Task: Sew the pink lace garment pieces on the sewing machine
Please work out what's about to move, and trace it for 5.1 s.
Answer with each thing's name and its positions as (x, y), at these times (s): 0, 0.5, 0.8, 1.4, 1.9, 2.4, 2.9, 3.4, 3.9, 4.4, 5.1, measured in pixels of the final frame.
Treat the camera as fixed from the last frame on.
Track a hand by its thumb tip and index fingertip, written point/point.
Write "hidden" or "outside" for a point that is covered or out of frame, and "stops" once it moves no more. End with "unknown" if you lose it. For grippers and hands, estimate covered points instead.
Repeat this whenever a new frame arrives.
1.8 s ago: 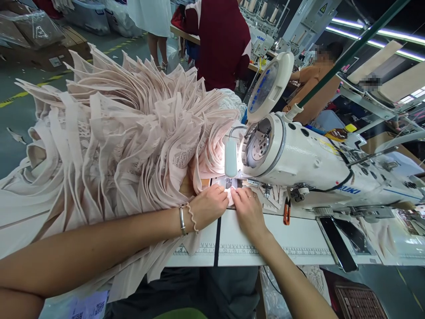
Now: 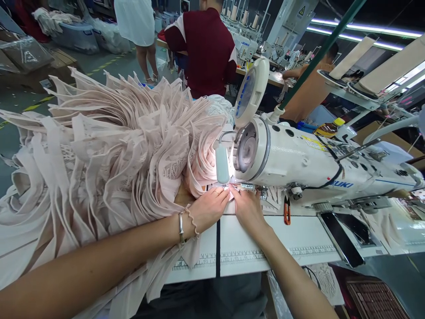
pink lace garment piece: (203, 183) (206, 177) (207, 177) (208, 180) (208, 182) (207, 182) (206, 179) (208, 176) (209, 172) stops
left hand: (225, 200)/(229, 195) (220, 194)/(218, 199) (220, 194)/(220, 196) (220, 198)/(225, 199) (223, 200)/(221, 203) (222, 197)/(219, 203) (214, 199)/(224, 196) (219, 194)/(222, 196) (219, 192)/(219, 194) (218, 191)/(216, 196) (224, 191)/(221, 187)
right hand: (239, 197)/(227, 186) (241, 197)/(227, 193) (242, 200)/(227, 191) (233, 199)/(229, 199) (234, 196)/(231, 203) (239, 205)/(226, 201) (240, 203)/(225, 203) (240, 202)/(226, 197) (242, 201)/(225, 190) (242, 195)/(232, 183) (244, 198)/(229, 186)

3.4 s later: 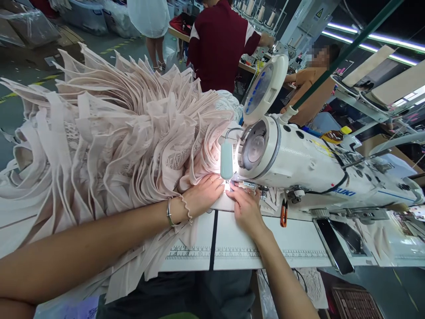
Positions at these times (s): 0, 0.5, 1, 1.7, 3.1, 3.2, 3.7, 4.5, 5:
pink lace garment piece: (209, 171) (211, 168) (211, 168) (211, 164) (210, 160) (210, 161) (209, 152) hidden hidden
pink lace garment piece: hidden hidden hidden hidden hidden hidden hidden (209, 194) (223, 202)
left hand: (219, 190)/(221, 192) (219, 188)/(218, 190) (218, 187)/(216, 192) (224, 187)/(222, 183) (222, 181)/(221, 185) (222, 182)/(220, 188) (218, 177)/(220, 172) (191, 247)/(191, 244) (206, 197)/(210, 199)
right hand: (239, 200)/(225, 193) (240, 199)/(225, 187) (241, 194)/(232, 181) (243, 196)/(229, 183) (242, 196)/(229, 181) (241, 194)/(228, 181) (229, 191)/(228, 180) (227, 208)/(229, 204) (257, 206)/(253, 206)

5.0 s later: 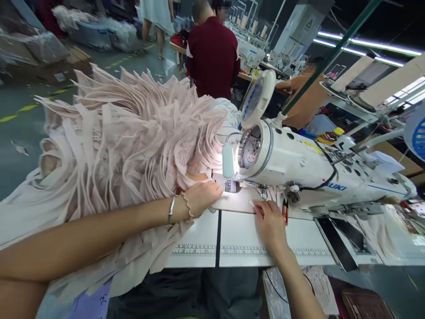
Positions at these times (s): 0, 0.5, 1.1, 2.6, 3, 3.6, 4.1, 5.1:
pink lace garment piece: (226, 202) (210, 194) (208, 192) (198, 186) (203, 186) (201, 184) (200, 182) (205, 176)
left hand: (210, 198)/(213, 199) (207, 202)/(218, 198) (224, 211)/(231, 202) (224, 197)/(222, 201) (228, 201)/(231, 199) (227, 200)/(232, 197) (227, 198)/(232, 194) (223, 190)/(222, 193)
right hand: (258, 205)/(254, 205) (242, 198)/(236, 200) (237, 194)/(236, 194) (233, 199)/(229, 192) (242, 198)/(229, 188) (244, 198)/(229, 187) (242, 196)/(229, 185) (242, 198)/(228, 191)

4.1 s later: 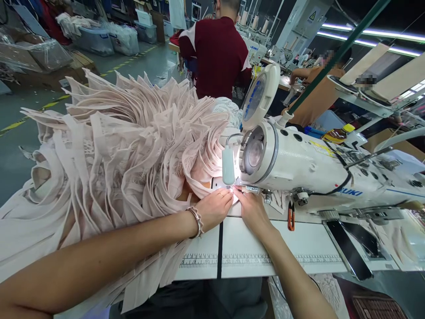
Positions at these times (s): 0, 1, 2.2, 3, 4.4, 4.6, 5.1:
pink lace garment piece: (201, 186) (206, 179) (208, 184) (207, 182) (210, 175) (211, 169) (211, 170)
left hand: (229, 202)/(234, 198) (224, 194)/(224, 197) (227, 201)/(225, 204) (224, 198)/(223, 203) (225, 195)/(225, 193) (225, 194)/(227, 189) (225, 189)/(223, 191)
right hand: (245, 199)/(231, 188) (245, 202)/(229, 195) (239, 200)/(234, 204) (242, 208)/(229, 206) (244, 202)/(229, 193) (245, 203)/(230, 191) (245, 196)/(236, 186)

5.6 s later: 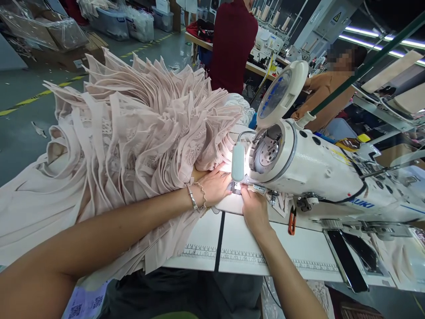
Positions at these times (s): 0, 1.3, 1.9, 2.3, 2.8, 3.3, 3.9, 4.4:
pink lace garment piece: hidden hidden hidden hidden (189, 200) (191, 202) (213, 196) (218, 192)
left hand: (233, 190)/(235, 180) (232, 189)/(232, 183) (225, 175)/(225, 181) (226, 182)/(227, 176) (189, 200)/(180, 196) outside/(148, 318) (192, 202)/(193, 213) (197, 236)/(213, 249)
right hand: (250, 197)/(237, 189) (247, 199)/(236, 184) (245, 196)/(236, 184) (239, 193)/(236, 182) (192, 213)/(192, 203) (212, 210)/(213, 211) (230, 222)/(233, 224) (244, 204)/(246, 201)

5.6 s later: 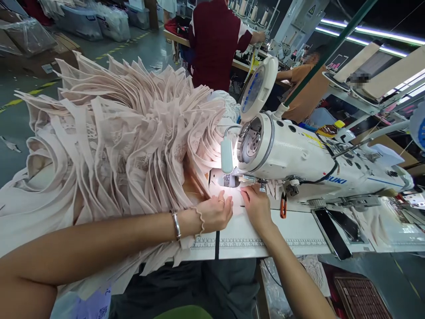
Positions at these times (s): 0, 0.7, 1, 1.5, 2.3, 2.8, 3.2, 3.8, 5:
pink lace garment piece: (207, 188) (201, 180) (205, 186) (204, 183) (202, 182) (201, 181) (199, 179) (199, 178) (207, 170)
left hand: (224, 208)/(231, 202) (217, 191)/(224, 188) (220, 201)/(232, 196) (224, 199)/(230, 194) (228, 197)/(230, 194) (227, 195)/(230, 190) (226, 193)/(230, 189) (226, 191)/(231, 187) (220, 188)/(225, 186)
right hand: (244, 190)/(240, 193) (232, 188)/(232, 189) (233, 192)/(232, 192) (232, 198)/(230, 190) (239, 190)/(227, 182) (240, 190)/(228, 180) (241, 191)/(227, 179) (239, 190)/(228, 178) (235, 189)/(231, 188)

